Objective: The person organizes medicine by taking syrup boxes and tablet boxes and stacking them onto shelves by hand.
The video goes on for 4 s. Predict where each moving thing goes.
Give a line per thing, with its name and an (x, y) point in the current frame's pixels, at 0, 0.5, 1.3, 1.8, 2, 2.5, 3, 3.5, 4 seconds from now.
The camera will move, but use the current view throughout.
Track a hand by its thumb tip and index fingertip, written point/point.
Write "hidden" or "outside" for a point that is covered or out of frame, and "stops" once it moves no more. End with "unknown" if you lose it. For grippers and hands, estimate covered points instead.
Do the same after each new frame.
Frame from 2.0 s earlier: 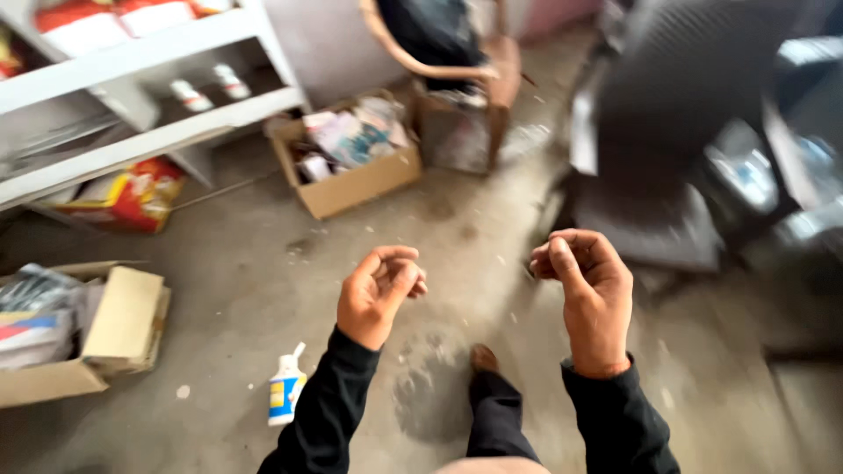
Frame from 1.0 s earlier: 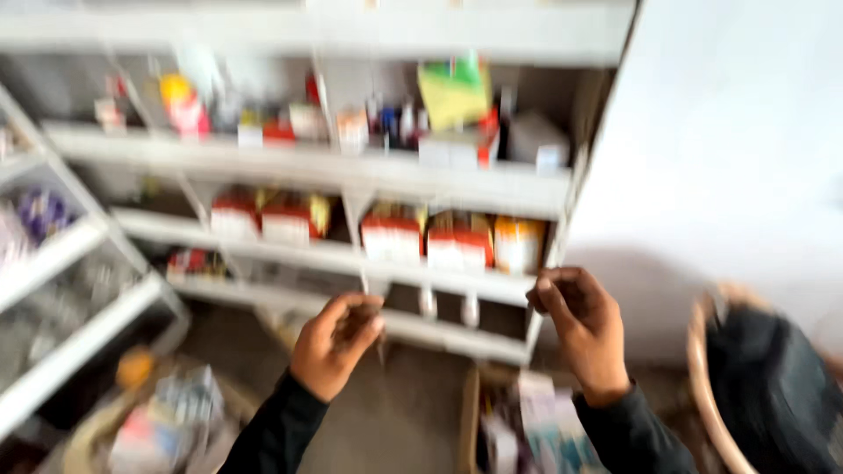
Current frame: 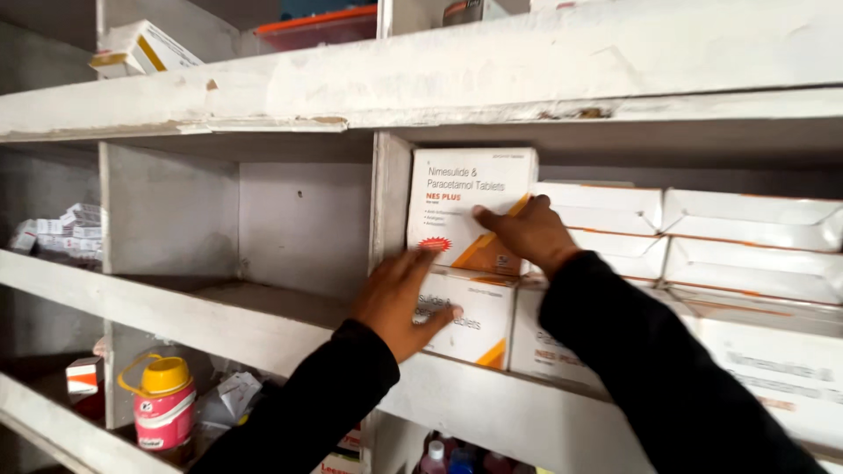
white and orange Nes Plus tablet box: (472, 211) (461, 205) (345, 360) outside outside hidden hidden hidden hidden
left hand: (456, 308)/(430, 245) (458, 328)/(445, 266) (362, 412)/(380, 362) outside unknown
right hand: (478, 212)/(540, 214) (494, 189)/(531, 192) (497, 359)/(517, 316) outside outside unknown

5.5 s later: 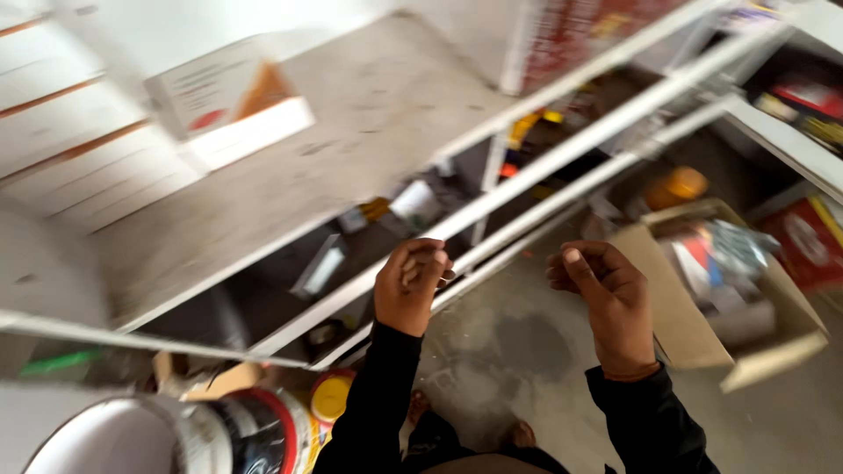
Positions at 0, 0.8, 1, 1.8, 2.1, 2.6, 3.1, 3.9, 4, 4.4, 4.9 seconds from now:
left hand: (437, 253)/(437, 245) outside outside outside outside unknown
right hand: (574, 255)/(562, 251) outside outside outside unknown

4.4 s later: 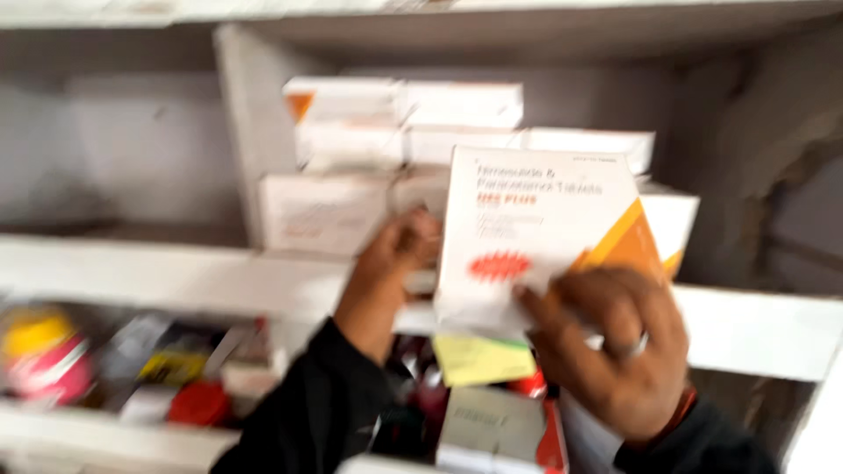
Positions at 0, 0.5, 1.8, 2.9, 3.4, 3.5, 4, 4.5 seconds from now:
white and orange Nes Plus tablet box: (547, 241) outside hidden hidden hidden hidden hidden hidden
left hand: (430, 236)/(426, 211) outside unknown
right hand: (540, 322)/(524, 289) outside unknown

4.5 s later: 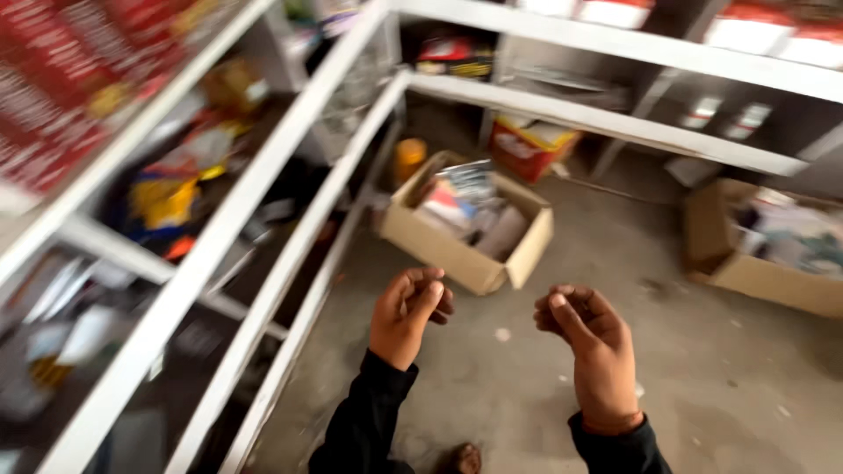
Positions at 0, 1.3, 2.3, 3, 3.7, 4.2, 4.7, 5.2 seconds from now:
left hand: (432, 280)/(438, 269) outside outside outside outside outside outside outside
right hand: (561, 293)/(552, 289) outside outside outside outside outside outside outside

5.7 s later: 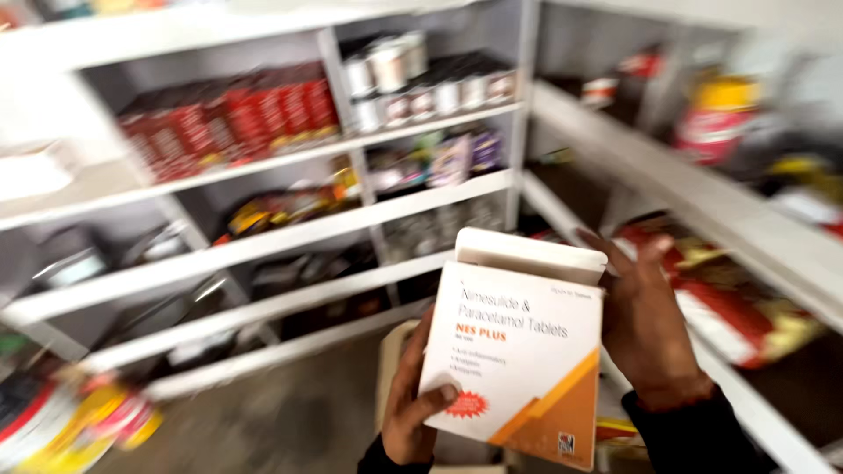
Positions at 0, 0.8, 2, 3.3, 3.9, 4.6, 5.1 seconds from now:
white and orange Nes Plus tablet box: (514, 355) (225, 295) (16, 180) outside (13, 100) outside outside
left hand: (448, 399)/(438, 309) (177, 333)/(160, 299) outside outside outside/(28, 156) (17, 179)/(28, 176) (68, 144)/(81, 146)
right hand: (659, 244)/(590, 238) (243, 239)/(232, 242) (23, 152)/(17, 158) (11, 106)/(24, 96) (41, 124)/(78, 94) (85, 164)/(106, 165) (157, 191)/(173, 193)

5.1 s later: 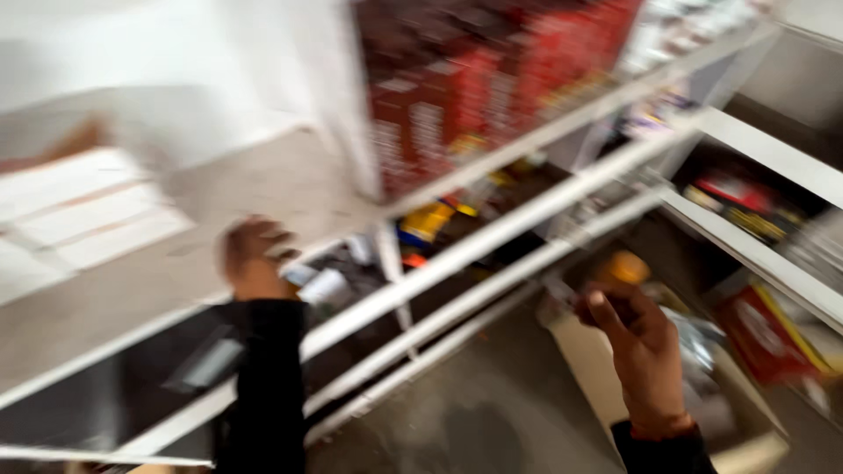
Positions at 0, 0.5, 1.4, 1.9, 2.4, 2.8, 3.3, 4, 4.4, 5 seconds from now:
left hand: (249, 225)/(257, 221) outside outside unknown
right hand: (600, 297)/(593, 288) outside outside unknown

